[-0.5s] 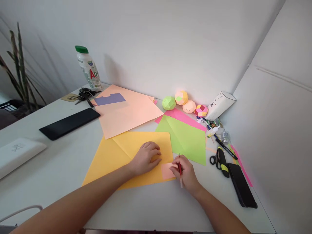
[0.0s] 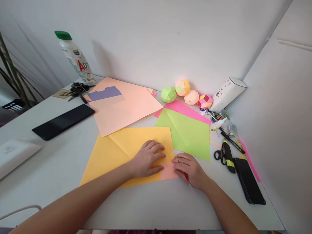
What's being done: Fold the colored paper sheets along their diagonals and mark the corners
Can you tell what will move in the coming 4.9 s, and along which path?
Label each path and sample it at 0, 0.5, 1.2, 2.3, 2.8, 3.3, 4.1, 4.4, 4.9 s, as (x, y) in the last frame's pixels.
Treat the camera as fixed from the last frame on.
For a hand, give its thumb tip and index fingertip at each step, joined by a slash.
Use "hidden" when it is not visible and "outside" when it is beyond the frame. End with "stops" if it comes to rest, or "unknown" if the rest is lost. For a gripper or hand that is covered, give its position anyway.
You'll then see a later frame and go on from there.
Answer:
red pen: (186, 176) (183, 175) (183, 173) (193, 184) stops
left hand: (162, 167)/(164, 159) (163, 164)/(165, 158) (158, 173)/(166, 179) (154, 175)/(168, 175) (153, 174)/(168, 175) (154, 175)/(168, 174) (153, 174)/(169, 174) (153, 174)/(168, 174) (153, 174)/(166, 178)
right hand: (175, 169)/(172, 170) (171, 168)/(170, 164) (170, 169)/(170, 166) (180, 173)/(175, 173) (181, 172)/(177, 173) (181, 172)/(176, 173) (181, 171)/(176, 173) (181, 171)/(176, 173) (178, 170)/(176, 171)

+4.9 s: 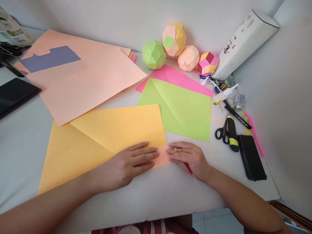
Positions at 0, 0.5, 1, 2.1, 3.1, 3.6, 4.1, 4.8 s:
small peach paper rectangle: (161, 157) (160, 157) (160, 157) (155, 155) stops
red pen: (189, 170) (189, 171) (189, 172) (166, 184) (164, 176) (165, 176) (164, 176) (164, 173)
left hand: (139, 164)/(157, 166) (139, 163)/(155, 167) (140, 163)/(155, 167) (142, 165)/(149, 171) (141, 162)/(147, 171) (141, 162)/(147, 171) (142, 162)/(148, 170) (140, 162)/(149, 173)
right hand: (171, 157)/(169, 159) (172, 158)/(169, 160) (173, 158)/(169, 162) (147, 177)/(149, 183) (148, 169)/(152, 177) (149, 170)/(153, 177) (148, 170)/(153, 177) (148, 168)/(156, 173)

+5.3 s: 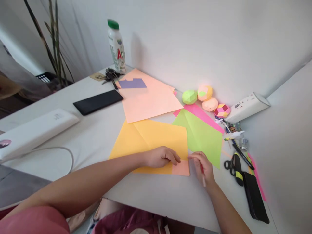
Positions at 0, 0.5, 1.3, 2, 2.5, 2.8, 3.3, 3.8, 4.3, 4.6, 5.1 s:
yellow paper sheet: (150, 145) (149, 146) (153, 156) (153, 154) (153, 154) (153, 155) (185, 155) (189, 175) (192, 177) stops
small peach paper rectangle: (180, 167) (178, 170) (181, 189) (181, 185) (180, 182) (179, 180) (173, 165) (177, 190) (176, 169) (174, 167) (175, 155)
red pen: (202, 172) (190, 175) (196, 169) (191, 170) (194, 175) (198, 176) (220, 167) (196, 180) (186, 186) (181, 151) (183, 160)
left hand: (171, 159)/(176, 169) (173, 165)/(175, 159) (172, 181)/(176, 177) (172, 174)/(176, 177) (170, 181)/(175, 176) (169, 177)/(176, 177) (168, 165)/(173, 155) (171, 189)/(181, 176) (168, 169)/(169, 171) (169, 165)/(168, 170) (172, 185)/(177, 161)
right hand: (194, 159)/(190, 157) (179, 171)/(182, 161) (195, 162)/(194, 156) (187, 166)/(187, 156) (190, 168)/(190, 161) (192, 168)/(192, 166) (215, 161)/(213, 158) (192, 171)/(191, 163) (185, 173)/(182, 168) (180, 153)/(178, 157) (181, 149)/(179, 152)

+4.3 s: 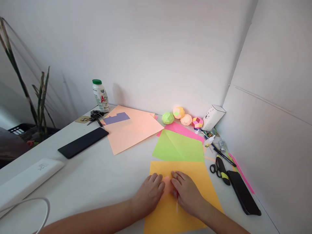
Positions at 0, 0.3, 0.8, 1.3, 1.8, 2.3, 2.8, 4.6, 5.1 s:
small peach paper rectangle: (166, 186) (163, 184) (162, 172) (158, 171) (156, 167) stops
red pen: (177, 200) (167, 166) (169, 173) (167, 174) (165, 176) (165, 174) stops
left hand: (158, 189)/(160, 190) (158, 184)/(158, 189) (163, 203)/(165, 177) (157, 192)/(163, 182) (155, 184)/(159, 172) stops
right hand: (174, 187)/(170, 183) (166, 168)/(165, 173) (166, 164)/(164, 167) (166, 167)/(159, 165) (164, 170)/(158, 167) (164, 170)/(157, 165) (163, 170)/(157, 166) (163, 167)/(158, 166) (163, 166)/(158, 166)

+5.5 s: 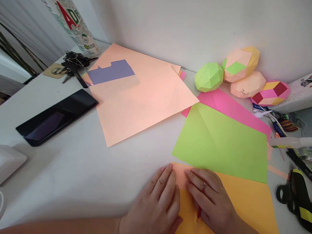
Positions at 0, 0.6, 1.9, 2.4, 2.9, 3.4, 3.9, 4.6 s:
left hand: (181, 212)/(178, 187) (181, 215)/(179, 187) (182, 215)/(179, 187) (161, 201)/(173, 201) (161, 190)/(181, 180) (160, 184)/(176, 181) (159, 186)/(176, 183) (164, 187)/(180, 184)

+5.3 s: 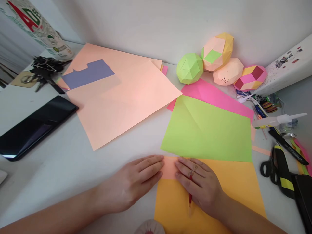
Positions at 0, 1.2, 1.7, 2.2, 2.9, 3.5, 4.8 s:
red pen: (191, 198) (190, 198) (237, 187) (210, 173) stops
left hand: (153, 178)/(168, 174) (155, 186)/(166, 177) (179, 195)/(178, 179) (172, 183)/(184, 175) (172, 185)/(184, 175) (172, 185)/(184, 175) (170, 182)/(184, 174)
right hand: (187, 181)/(176, 174) (185, 179)/(175, 174) (208, 161)/(193, 162) (193, 162)/(192, 169) stops

